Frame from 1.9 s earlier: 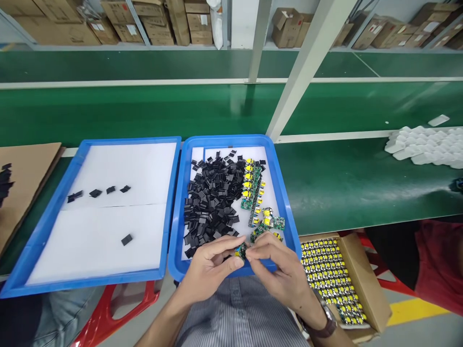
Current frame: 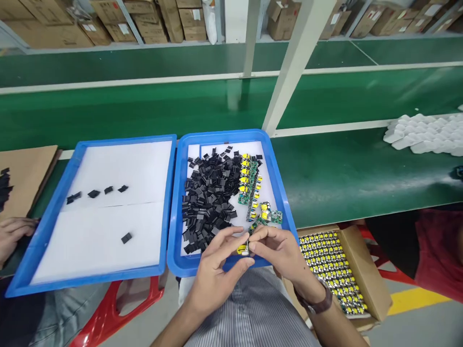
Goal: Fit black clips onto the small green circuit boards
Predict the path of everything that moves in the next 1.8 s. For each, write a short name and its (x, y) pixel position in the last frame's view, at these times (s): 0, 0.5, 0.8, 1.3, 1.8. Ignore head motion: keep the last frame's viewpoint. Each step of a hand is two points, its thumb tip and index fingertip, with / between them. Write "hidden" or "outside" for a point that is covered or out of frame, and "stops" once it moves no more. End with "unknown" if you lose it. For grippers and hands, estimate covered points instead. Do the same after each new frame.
small green circuit board with yellow component: (244, 248) (246, 258) (245, 264) (238, 257) (239, 259)
left hand: (248, 259)/(250, 236) (249, 264)/(254, 247) (247, 268)/(251, 248) (242, 267)/(242, 248) (244, 267)/(244, 245)
right hand: (250, 246)/(249, 245) (252, 251)/(251, 253) (250, 256)/(250, 258) (245, 255)/(244, 255) (248, 259)/(244, 250)

